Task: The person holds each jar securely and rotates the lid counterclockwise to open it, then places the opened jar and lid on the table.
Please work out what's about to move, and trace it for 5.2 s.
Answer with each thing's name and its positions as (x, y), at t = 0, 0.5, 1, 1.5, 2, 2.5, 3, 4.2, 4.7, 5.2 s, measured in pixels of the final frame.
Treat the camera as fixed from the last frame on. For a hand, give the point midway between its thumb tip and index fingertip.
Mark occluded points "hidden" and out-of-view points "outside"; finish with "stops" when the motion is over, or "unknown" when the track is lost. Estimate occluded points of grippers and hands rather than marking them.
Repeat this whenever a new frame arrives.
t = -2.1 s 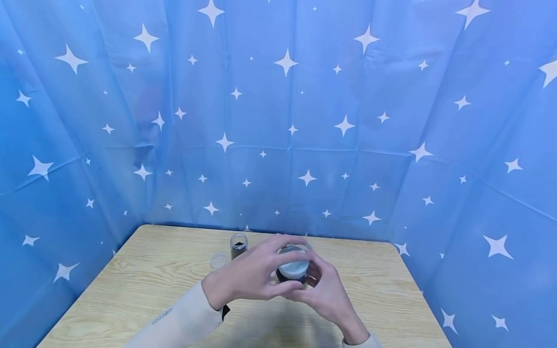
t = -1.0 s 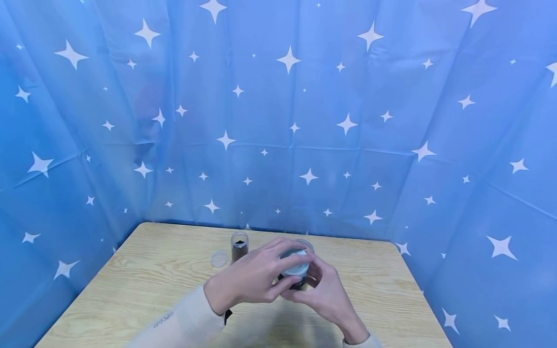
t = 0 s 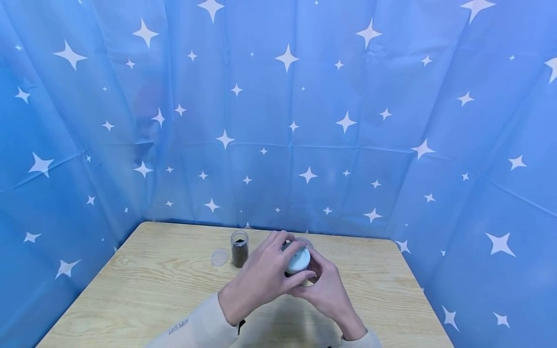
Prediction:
left hand: (317, 261) (319, 261) (320, 276) (317, 271) (320, 265) (319, 263) (317, 263) (311, 268) stops

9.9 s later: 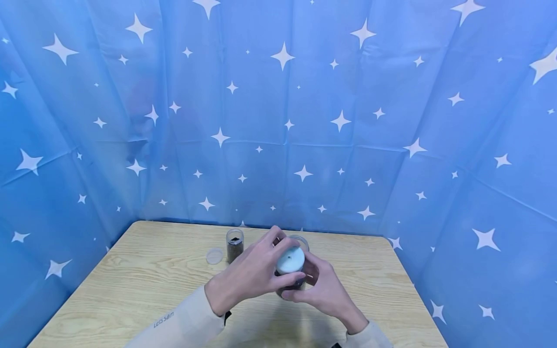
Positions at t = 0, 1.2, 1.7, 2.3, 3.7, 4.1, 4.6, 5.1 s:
light blue jar lid: (290, 259) (272, 256) (263, 260) (261, 272) (261, 290) stops
round glass jar with dark contents: (292, 277) (299, 276) (302, 275) (304, 276) (305, 278) (305, 279) (305, 281) (305, 284)
left hand: (309, 262) (290, 257) (280, 260) (277, 273) (277, 296) (276, 300) (278, 297) (276, 285)
right hand: (291, 272) (300, 272) (303, 271) (306, 271) (307, 274) (307, 275) (307, 277) (305, 281)

